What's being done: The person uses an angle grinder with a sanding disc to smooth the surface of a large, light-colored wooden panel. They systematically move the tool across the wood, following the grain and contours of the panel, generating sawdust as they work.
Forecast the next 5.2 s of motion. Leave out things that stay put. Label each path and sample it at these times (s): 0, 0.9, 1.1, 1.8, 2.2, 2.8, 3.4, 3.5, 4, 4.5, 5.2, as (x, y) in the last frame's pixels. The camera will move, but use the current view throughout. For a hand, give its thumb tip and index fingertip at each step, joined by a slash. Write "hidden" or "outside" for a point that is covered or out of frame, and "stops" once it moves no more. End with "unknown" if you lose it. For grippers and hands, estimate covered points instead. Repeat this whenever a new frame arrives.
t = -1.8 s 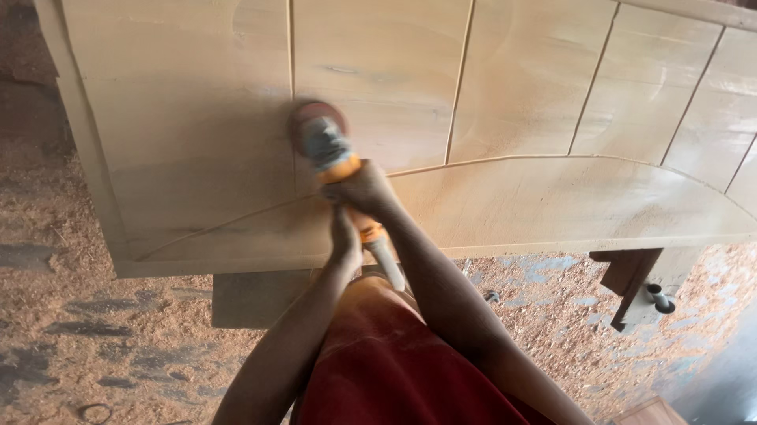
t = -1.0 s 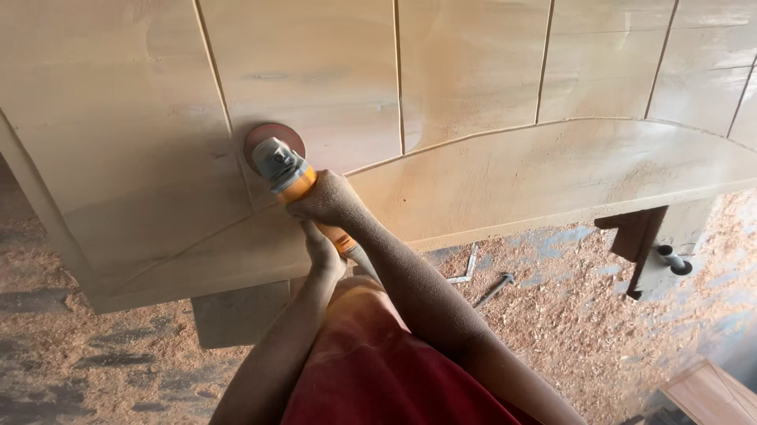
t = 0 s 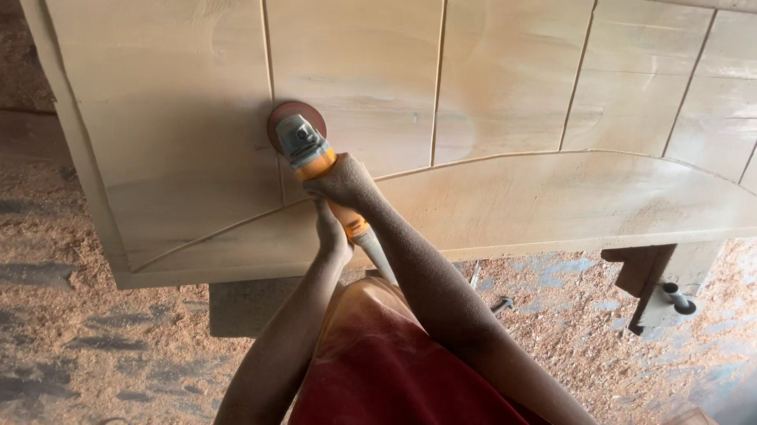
orange angle grinder with sanding disc: (318, 166) (380, 123) (341, 123) (429, 123) (302, 148) (331, 173) (434, 175) (408, 172) (410, 164) (386, 149) (418, 154)
left hand: (322, 196)/(345, 192) (366, 148)/(394, 165) (328, 148)/(357, 158) (415, 149)/(429, 179) (304, 180)/(326, 177) (327, 196)/(357, 203) (414, 195)/(426, 224) (393, 194)/(409, 221) (401, 186)/(420, 205) (373, 175)/(397, 196) (402, 176)/(420, 203)
right hand: (312, 188)/(327, 179) (357, 138)/(365, 137) (316, 142)/(325, 139) (406, 136)/(408, 132) (301, 174)/(313, 166) (319, 190)/(326, 183) (409, 186)/(413, 183) (383, 183)/(390, 178) (387, 180)/(395, 173) (365, 168)/(372, 163) (395, 167)/(400, 167)

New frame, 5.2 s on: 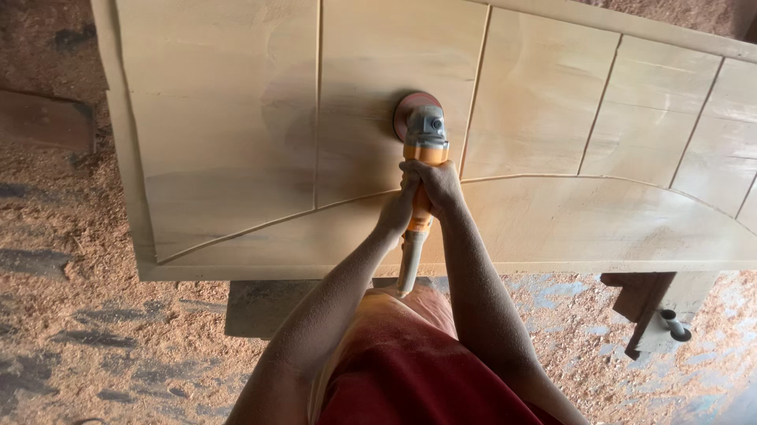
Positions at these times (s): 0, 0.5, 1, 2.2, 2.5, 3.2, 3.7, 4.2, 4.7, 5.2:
orange angle grinder with sanding disc: (426, 156) (336, 130) (405, 155) (306, 183) (424, 178) (382, 157) (408, 190) (401, 196) (349, 207) (257, 248)
left hand: (409, 177)/(424, 205) (319, 157)/(350, 171) (394, 178)/(405, 205) (303, 209)/(320, 208) (409, 201)/(423, 218) (367, 178)/(387, 199) (403, 216)/(415, 227) (388, 213)/(406, 235) (337, 224)/(364, 243) (272, 271)/(284, 273)
right hand: (405, 166)/(408, 166) (313, 148)/(322, 148) (384, 166)/(383, 165) (292, 204)/(306, 193) (407, 186)/(409, 179) (361, 166)/(369, 163) (390, 203)/(397, 195) (383, 204)/(388, 202) (325, 218)/(336, 215) (239, 271)/(260, 250)

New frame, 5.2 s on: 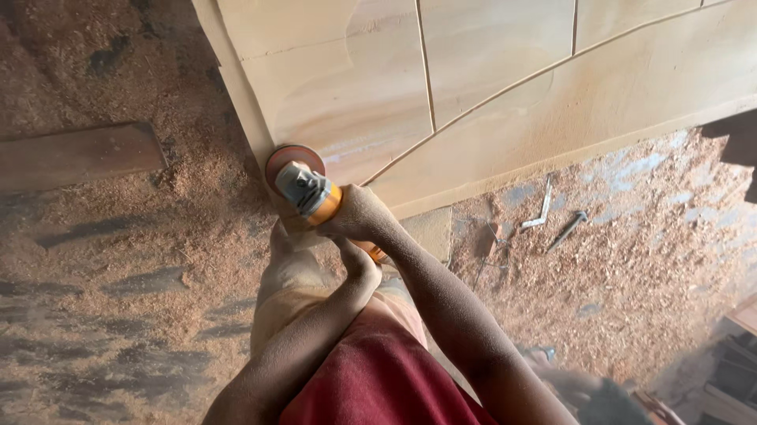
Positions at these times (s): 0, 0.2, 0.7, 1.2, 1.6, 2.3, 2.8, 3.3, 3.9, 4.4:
orange angle grinder with sanding disc: (325, 207) (363, 199) (408, 173) (377, 185) (337, 191) (381, 173) (421, 173) (324, 130) (397, 120) (336, 140)
left hand: (343, 225)/(352, 224) (379, 228)/(372, 224) (397, 195)/(415, 215) (366, 205)/(390, 223) (336, 215)/(358, 223) (377, 193)/(393, 213) (419, 196)/(430, 212) (321, 159)/(348, 161) (390, 148)/(407, 173) (325, 163)/(360, 186)
right hand: (322, 234)/(333, 209) (352, 222)/(361, 208) (386, 184)/(390, 181) (353, 198)/(361, 192) (318, 213)/(328, 202) (356, 185)/(363, 176) (402, 180)/(406, 174) (305, 148)/(315, 143) (376, 137)/(380, 131) (311, 153)/(320, 148)

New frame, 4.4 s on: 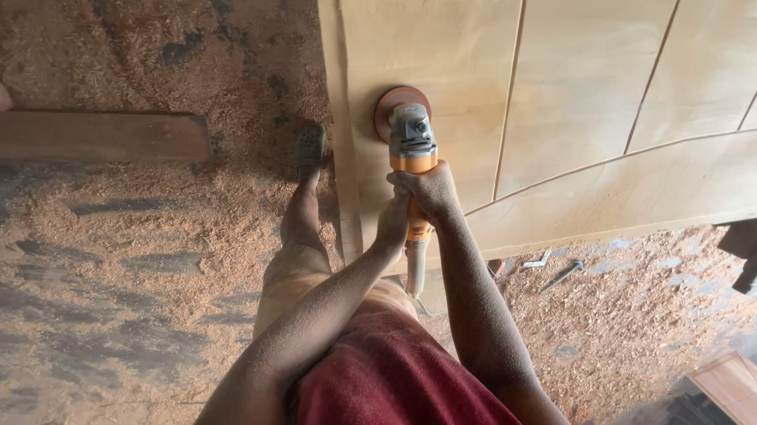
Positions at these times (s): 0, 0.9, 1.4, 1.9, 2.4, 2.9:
orange angle grinder with sanding disc: (414, 165) (437, 169) (387, 162) (430, 162) (403, 174) (482, 140)
left hand: (398, 185)/(424, 209) (423, 192)/(441, 207) (389, 187)/(405, 189) (415, 181)/(437, 200) (398, 197)/(417, 217) (466, 161)/(471, 190)
right hand: (393, 177)/(400, 172) (419, 181)/(424, 178) (379, 181)/(390, 172) (417, 175)/(424, 172) (391, 189)/(400, 185) (463, 147)/(464, 147)

